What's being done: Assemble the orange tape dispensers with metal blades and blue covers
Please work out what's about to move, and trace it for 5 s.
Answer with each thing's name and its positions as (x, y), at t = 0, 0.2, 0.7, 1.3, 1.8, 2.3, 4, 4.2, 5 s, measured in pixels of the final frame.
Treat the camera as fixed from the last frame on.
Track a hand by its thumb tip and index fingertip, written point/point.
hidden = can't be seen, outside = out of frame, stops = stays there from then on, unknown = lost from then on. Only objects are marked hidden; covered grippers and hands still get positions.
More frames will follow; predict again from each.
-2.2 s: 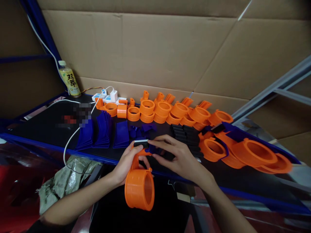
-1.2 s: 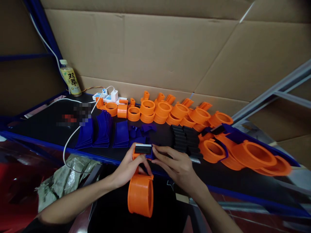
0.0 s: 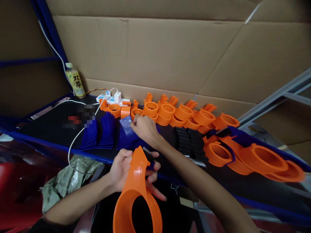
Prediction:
orange tape dispenser: (138, 194) (132, 193) (146, 185) (163, 178) (182, 165) (189, 148) hidden hidden (239, 127)
orange tape dispenser: (226, 122) (226, 122) (226, 122) (226, 122) (226, 122) (226, 122) (226, 122) (226, 122) (233, 109)
blue plastic cover: (128, 127) (141, 121) (152, 153) (166, 162) (195, 158) (211, 150) hidden hidden hidden
small blue side cap: hidden hidden hidden (141, 154) (161, 154) hidden hidden hidden hidden
left hand: (133, 150)/(157, 153) (134, 147)/(150, 152) (135, 144)/(142, 142) (142, 147)/(144, 140) (172, 156)/(163, 132) (203, 169)/(188, 131) unknown
right hand: (133, 121)/(134, 120) (145, 115)/(143, 111) (154, 165)/(152, 147) (162, 165)/(157, 151) (186, 154)/(182, 145) (198, 141)/(198, 141) unknown

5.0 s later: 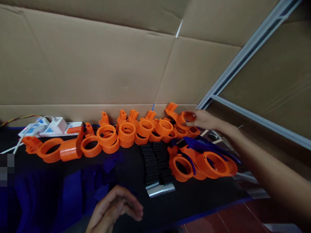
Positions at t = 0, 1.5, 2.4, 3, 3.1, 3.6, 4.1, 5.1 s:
orange tape dispenser: (182, 116) (105, 231) outside outside outside outside outside outside
serrated metal blade: hidden (149, 190) (132, 182) (113, 172) (113, 171) (114, 174) stops
left hand: (123, 197)/(134, 201) (113, 180)/(121, 177) (125, 195)/(129, 187) (112, 181)/(114, 174) (112, 180)/(112, 174) (113, 183)/(114, 175) (113, 186)/(115, 177) (115, 186)/(117, 178)
right hand: (182, 120)/(181, 112) (157, 191)/(154, 192) (138, 182)/(139, 182) (150, 178)/(144, 170) (152, 178)/(147, 172) (150, 178)/(146, 178) (158, 170)/(151, 169) (151, 144)/(147, 142)

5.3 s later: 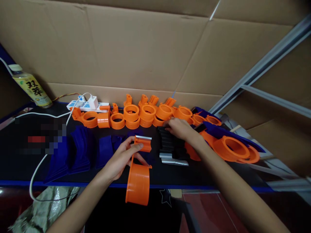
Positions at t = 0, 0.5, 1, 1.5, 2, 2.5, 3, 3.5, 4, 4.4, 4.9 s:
orange tape dispenser: (138, 176) (143, 172) (137, 177) (127, 169) (127, 170) (130, 171) (131, 177) (129, 185) (136, 191) (145, 196) (147, 169)
small blue side cap: hidden hidden hidden hidden hidden (151, 137) (146, 145) (147, 150) (149, 152) (153, 155) (151, 164)
serrated metal blade: (143, 137) (141, 135) (139, 137) (128, 130) (128, 131) (128, 132) (133, 136) (136, 139) (140, 141) (140, 143) (153, 161)
black roller: (165, 128) (163, 135) (139, 141) (131, 135) (131, 136) (131, 137) (136, 140) (138, 143) (140, 147) (141, 149) hidden
left hand: (144, 143)/(144, 142) (143, 141)/(141, 139) (141, 142)/(140, 139) (129, 132)/(130, 132) (128, 130)/(131, 134) (129, 131)/(130, 134) (134, 135)/(133, 141) (138, 140)/(138, 145) (141, 151)/(144, 144) (136, 155)/(148, 139) (120, 135)/(141, 133)
right hand: (168, 127)/(166, 127) (160, 137)/(160, 132) (151, 147)/(143, 144) (146, 159)/(141, 157) (143, 156)/(139, 156) (152, 136)/(153, 135) (146, 151)/(142, 138) (146, 154)/(143, 142) (150, 157)/(148, 146) (165, 164)/(154, 149) (150, 161)/(144, 159)

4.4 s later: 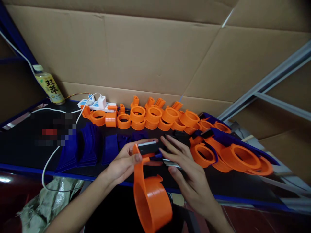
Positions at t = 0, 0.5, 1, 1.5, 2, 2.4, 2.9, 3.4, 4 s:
orange tape dispenser: (150, 193) (151, 168) (147, 213) (141, 196) (134, 155) (137, 156) (139, 153) (143, 158) (145, 172)
blue plastic cover: (110, 149) (110, 149) (110, 149) (111, 141) (143, 139) (144, 139) (145, 142) (154, 163) (156, 177)
small blue side cap: (159, 155) (157, 163) (154, 174) (142, 167) (125, 137) (126, 137) (129, 139) (138, 171) (138, 190)
serrated metal blade: (147, 143) (158, 160) (176, 186) (157, 156) hidden hidden hidden (136, 153) (138, 168)
left hand: (143, 153)/(154, 140) (129, 133)/(148, 133) (148, 173)/(175, 184) (138, 159)/(165, 154) (132, 136)/(127, 126) (131, 134)/(128, 126) (135, 139)/(127, 128) (156, 181)/(142, 139) (155, 207)/(149, 151)
right hand: (170, 165)/(160, 150) (155, 161)/(150, 159) (122, 143)/(129, 148) (118, 136)/(122, 142) (152, 147)/(157, 143) (150, 151)/(155, 146) (152, 153)/(156, 149) (156, 150)/(162, 148) (159, 160)/(160, 156)

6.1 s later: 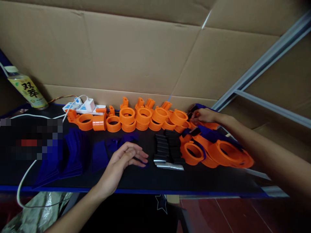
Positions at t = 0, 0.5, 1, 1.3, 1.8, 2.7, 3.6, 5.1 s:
orange tape dispenser: (192, 123) (185, 127) (172, 134) (159, 141) (130, 178) (130, 182) (134, 193) (137, 186)
serrated metal blade: hidden hidden hidden hidden (156, 162) (155, 165) (140, 148) (136, 145)
left hand: (135, 148)/(142, 149) (136, 148)/(143, 150) (138, 150)/(144, 150) (138, 157)/(130, 129) (134, 146)/(133, 139) (139, 148)/(138, 145) (144, 156)/(145, 150) (142, 151)/(141, 147)

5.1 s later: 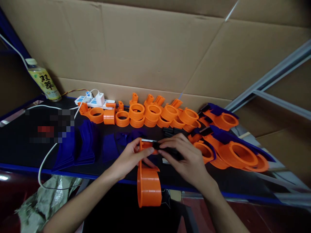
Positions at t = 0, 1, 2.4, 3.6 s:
orange tape dispenser: (148, 179) (141, 177) (138, 175) (140, 182)
small blue side cap: hidden hidden (151, 143) (155, 150)
serrated metal blade: (148, 140) (145, 137) (140, 136) (145, 141)
black roller: (160, 147) (146, 142) (142, 141) (149, 145)
left hand: (154, 147)/(152, 143) (144, 139)/(146, 141) (145, 137)/(145, 136) (149, 141)/(149, 144)
right hand: (163, 150)/(162, 147) (164, 148)/(161, 144) (155, 149)/(153, 134) (158, 157)/(155, 142)

